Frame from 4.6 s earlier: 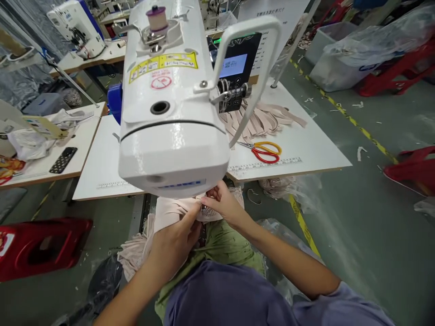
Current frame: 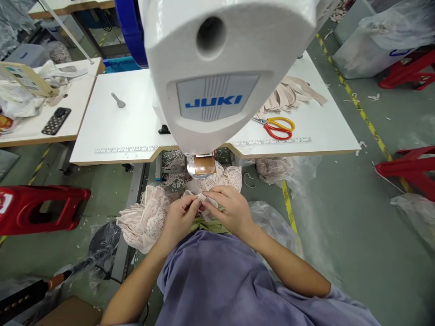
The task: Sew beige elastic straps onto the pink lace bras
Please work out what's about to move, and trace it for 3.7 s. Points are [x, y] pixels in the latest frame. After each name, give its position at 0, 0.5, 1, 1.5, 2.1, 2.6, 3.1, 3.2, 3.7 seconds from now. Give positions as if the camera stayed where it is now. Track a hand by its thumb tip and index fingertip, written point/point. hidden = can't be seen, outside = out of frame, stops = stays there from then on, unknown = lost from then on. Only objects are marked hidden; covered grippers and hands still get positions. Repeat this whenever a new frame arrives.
pink lace bra: [203, 195] [201, 195] [206, 192] [196, 198] [196, 203] [195, 204] [194, 203] [194, 203] [190, 201]
red and yellow scissors: [275, 128] [275, 128] [273, 121] [269, 192] [228, 214] [230, 218] [231, 219] [232, 220] [220, 214]
left hand: [201, 200]/[204, 208] [202, 203]/[205, 211] [200, 194]/[198, 204] [190, 194]/[191, 202] [192, 202]/[196, 208] [195, 199]/[198, 210] [190, 196]/[191, 206] stops
right hand: [205, 201]/[201, 193] [207, 203]/[206, 199] [268, 132]/[264, 126] [266, 193]/[263, 182] [227, 219]/[221, 208] [228, 222]/[223, 211] unknown

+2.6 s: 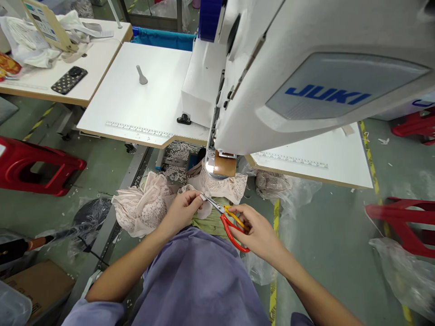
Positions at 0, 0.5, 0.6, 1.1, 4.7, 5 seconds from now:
pink lace bra: [203, 201] [203, 199] [202, 199] [199, 197] [211, 171] [212, 170]
red and yellow scissors: [230, 222] [233, 224] [233, 224] [223, 216] [293, 139] [293, 139]
left hand: [204, 196]/[204, 207] [200, 191]/[198, 202] [200, 191]/[199, 201] [198, 190]/[197, 202] [213, 188]/[218, 159] [212, 188]/[217, 162]

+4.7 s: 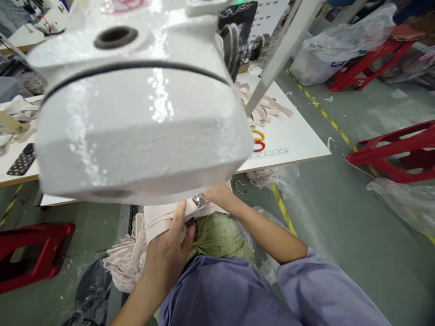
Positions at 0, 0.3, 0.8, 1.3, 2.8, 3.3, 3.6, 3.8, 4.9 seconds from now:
pink lace bra: [180, 213] [180, 211] [184, 207] [182, 203] [201, 232] [222, 277] [245, 201] [214, 196] [209, 198]
pink lace bra: [127, 258] [127, 258] [127, 258] [127, 258] [127, 258] [127, 258] [127, 258] [127, 258] [139, 264]
left hand: [190, 226]/[183, 197] [189, 227]/[184, 200] [194, 226]/[190, 198] [194, 224]/[171, 194] [201, 300]/[205, 318] unknown
right hand: [188, 170]/[187, 171] [199, 171]/[197, 169] [202, 174]/[200, 172] [203, 181]/[200, 176] [223, 294]/[215, 292] outside/[222, 315] unknown

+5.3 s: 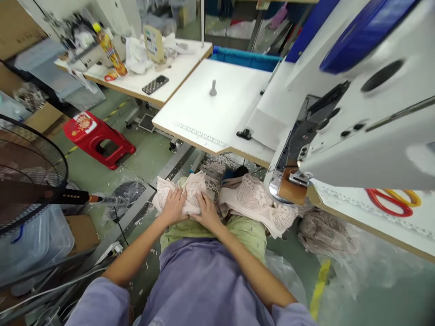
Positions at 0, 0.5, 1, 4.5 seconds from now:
pink lace bra: [182, 195] [181, 200] [335, 287] [323, 212]
left hand: [187, 215]/[187, 192] [176, 210]/[170, 221] [277, 220]/[269, 221] [300, 187]/[301, 187]
right hand: [193, 213]/[198, 194] [192, 226]/[196, 209] [332, 244]/[335, 251] unknown

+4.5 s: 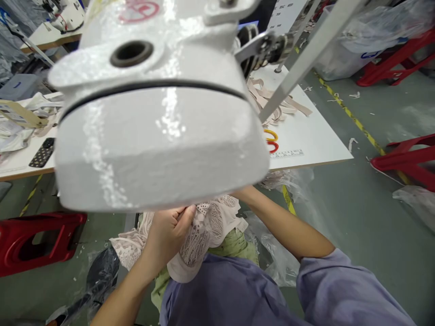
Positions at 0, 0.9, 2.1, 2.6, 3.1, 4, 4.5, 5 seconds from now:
pink lace bra: [204, 231] [205, 227] [197, 228] [199, 236] [199, 225] [202, 223] [202, 237] outside
beige elastic strap: hidden hidden hidden hidden hidden hidden [236, 211] outside
left hand: [193, 207]/[199, 200] [184, 210]/[189, 202] [183, 207]/[190, 200] [181, 207]/[189, 198] [172, 208]/[177, 200] [180, 204]/[178, 201] [184, 223]/[177, 229] [185, 287]/[186, 301]

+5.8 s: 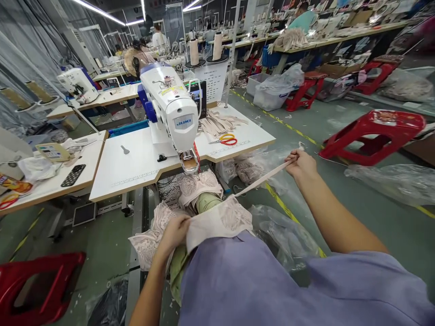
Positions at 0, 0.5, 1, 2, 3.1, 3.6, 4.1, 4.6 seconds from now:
pink lace bra: [221, 222] [216, 199] [215, 188] [213, 189] [206, 181] [207, 177] [209, 180] [204, 172]
beige elastic strap: [262, 179] [225, 173] [211, 180] [204, 180] [202, 172] [207, 167] [209, 170] [197, 160]
left hand: [190, 220]/[193, 221] [190, 189]/[194, 189] [206, 181]/[207, 188] [200, 184]/[202, 185] [195, 174]/[198, 174] [200, 172]/[200, 171] [200, 175]/[199, 181] [187, 172]/[192, 165]
right hand: [299, 139]/[294, 139] [226, 173]/[228, 173] [210, 181]/[208, 183] [207, 186]/[206, 191] [203, 170]/[201, 173] [203, 169]/[202, 173] [204, 172]/[204, 175] [197, 159]/[202, 160]

